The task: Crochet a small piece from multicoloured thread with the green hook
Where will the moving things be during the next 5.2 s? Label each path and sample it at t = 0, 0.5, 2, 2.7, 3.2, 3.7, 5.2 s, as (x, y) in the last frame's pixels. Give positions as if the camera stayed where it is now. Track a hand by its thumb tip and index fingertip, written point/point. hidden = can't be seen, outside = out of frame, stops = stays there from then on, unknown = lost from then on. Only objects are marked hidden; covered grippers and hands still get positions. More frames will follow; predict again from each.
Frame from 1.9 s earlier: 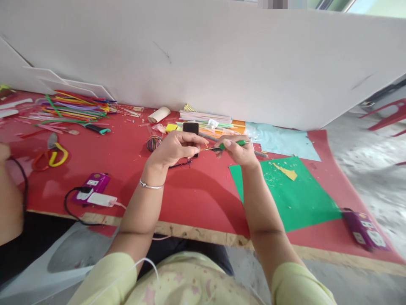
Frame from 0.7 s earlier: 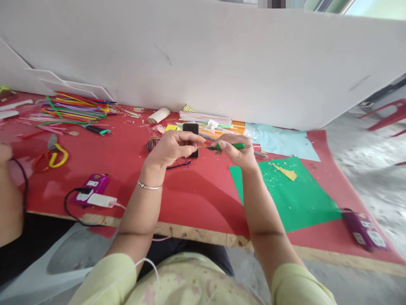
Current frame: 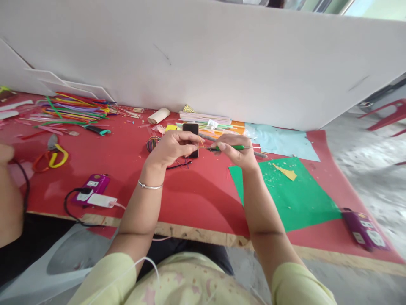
green crochet hook: (227, 148) (228, 147) (219, 147) (217, 149) (220, 144) (219, 141) (219, 141)
multicoloured crochet piece: (202, 146) (202, 145) (197, 136) (198, 147) (200, 143) (202, 142) (203, 140)
thin wooden stick: hidden hidden (230, 153) (228, 149) (227, 147) (226, 144) (227, 147)
left hand: (196, 149)/(203, 142) (197, 148)/(203, 143) (196, 139)/(199, 131) (208, 135)/(205, 128) (205, 134)/(203, 130) (206, 135)/(200, 130) (206, 134)/(203, 126)
right hand: (217, 145)/(212, 149) (218, 143)/(213, 150) (211, 143)/(203, 142) (209, 146)/(206, 134) (219, 137)/(208, 135) (225, 133)/(206, 133) (221, 134)/(208, 133)

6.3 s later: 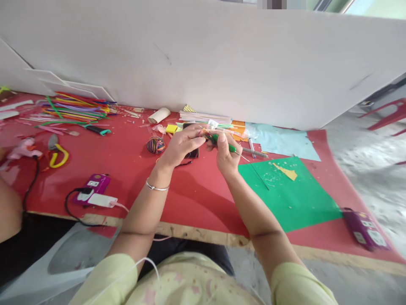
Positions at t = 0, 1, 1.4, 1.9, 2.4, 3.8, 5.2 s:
multicoloured crochet piece: (206, 138) (204, 140) (206, 140) (206, 141) (204, 139) (202, 136) (191, 144)
left hand: (204, 140)/(212, 136) (207, 141)/(209, 127) (171, 122)/(177, 111) (192, 130)/(203, 124) (197, 121)/(208, 123) (204, 134)/(198, 115) (197, 137)/(198, 127)
right hand: (220, 135)/(208, 135) (225, 132)/(211, 131) (232, 129)/(216, 130) (232, 129)/(213, 131) (226, 131)/(211, 132) (215, 138)/(206, 133) (217, 151)/(209, 138)

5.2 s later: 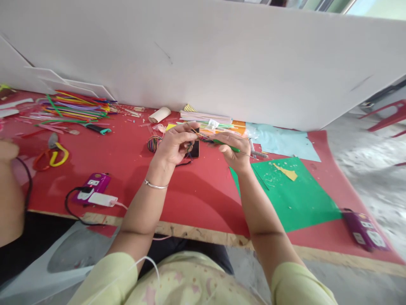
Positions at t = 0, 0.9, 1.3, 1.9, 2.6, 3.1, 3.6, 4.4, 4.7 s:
multicoloured crochet piece: (192, 144) (205, 145) (196, 146) (197, 142) (195, 144) (199, 144) (199, 144) (203, 135) (206, 141)
left hand: (198, 137)/(199, 127) (207, 134)/(203, 120) (201, 135)/(202, 126) (197, 135)/(199, 126) (195, 139)/(201, 133) (198, 138)/(201, 130) (199, 138)/(202, 126) (208, 135)/(205, 119) (212, 135)/(207, 123)
right hand: (218, 151)/(210, 137) (223, 142)/(210, 135) (225, 145)/(211, 136) (211, 157)/(207, 138) (214, 157)/(208, 143) (225, 142)/(209, 139) (226, 141)/(209, 137) (228, 133)/(208, 133) (229, 136)/(206, 133)

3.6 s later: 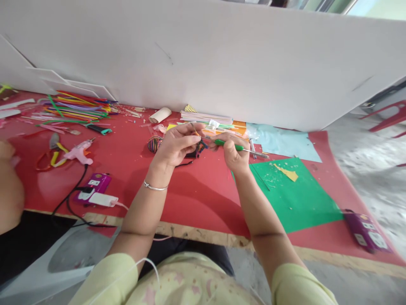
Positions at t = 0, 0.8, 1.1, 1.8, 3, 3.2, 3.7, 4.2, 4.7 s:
multicoloured crochet piece: (200, 145) (204, 136) (207, 141) (206, 143) (207, 144) (207, 144) (206, 141) (205, 142) (201, 142)
thin wooden stick: (233, 147) (226, 146) (225, 145) hidden (232, 147) (231, 147) (226, 149) (231, 146) (231, 145)
left hand: (200, 139)/(203, 127) (209, 135)/(206, 120) (213, 136)/(208, 123) (206, 136)/(205, 125) (208, 135)/(204, 128) (209, 135)/(203, 128) (209, 132)/(203, 125) (206, 133)/(202, 126) (202, 132)/(199, 129)

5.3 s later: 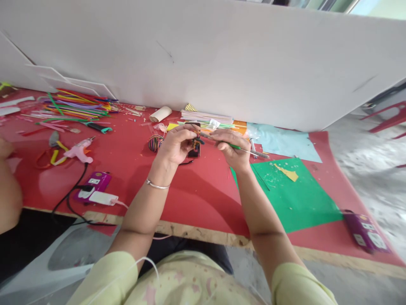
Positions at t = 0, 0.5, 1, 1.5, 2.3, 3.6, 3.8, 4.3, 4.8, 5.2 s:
green crochet hook: (227, 145) (224, 148) (223, 150) stops
multicoloured crochet piece: (197, 141) (199, 142) (198, 142) (196, 141) (204, 142) (204, 133) (205, 144) (207, 140) (203, 141) (204, 143)
thin wooden stick: (229, 145) (226, 149) (225, 149) (224, 150) (222, 154) (222, 150) (224, 153) stops
left hand: (197, 135)/(198, 129) (200, 133)/(199, 124) (199, 133)/(198, 125) (195, 134)/(197, 125) (204, 133)/(203, 121) (205, 132)/(197, 112) (206, 134)/(204, 116) (209, 133)/(204, 119) (202, 133)/(201, 121) (204, 134)/(202, 123)
right hand: (217, 149)/(213, 139) (212, 151)/(211, 138) (207, 153)/(207, 142) (207, 154)/(208, 142) (207, 153)/(209, 140) (210, 145)/(208, 137) (212, 149)/(210, 138) (213, 148)/(209, 139) (213, 150)/(210, 137) (212, 153)/(210, 140)

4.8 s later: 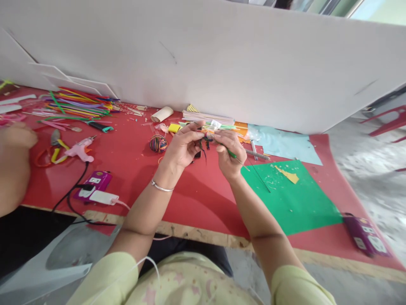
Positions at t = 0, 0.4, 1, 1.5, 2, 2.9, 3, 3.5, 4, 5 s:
green crochet hook: (225, 150) (224, 153) (225, 154) (226, 155) (229, 145) (224, 142) (222, 141) (208, 123) (205, 120) (209, 122)
multicoloured crochet piece: (205, 142) (206, 144) (200, 142) (196, 141) (204, 146) (203, 140) (203, 139) (198, 132) (199, 130) (187, 129)
thin wooden stick: (226, 152) (226, 155) (225, 154) (224, 150) (235, 147) (237, 146) (236, 146) (226, 142) (227, 141) (216, 131)
left hand: (204, 134)/(204, 122) (206, 135)/(205, 124) (200, 132)/(201, 121) (196, 134)/(197, 123) (204, 139)/(205, 126) (207, 133)/(205, 125) (204, 133)/(203, 125) (193, 126)/(186, 123) (192, 123)/(186, 125) (191, 120)/(184, 121)
right hand: (216, 151)/(213, 138) (215, 155)/(212, 141) (213, 155)/(212, 141) (210, 155)/(208, 143) (227, 142)/(216, 142) (218, 139)/(210, 131) (209, 145)/(209, 128) (217, 141)/(211, 139) (220, 141)/(213, 143) (196, 127)/(205, 120)

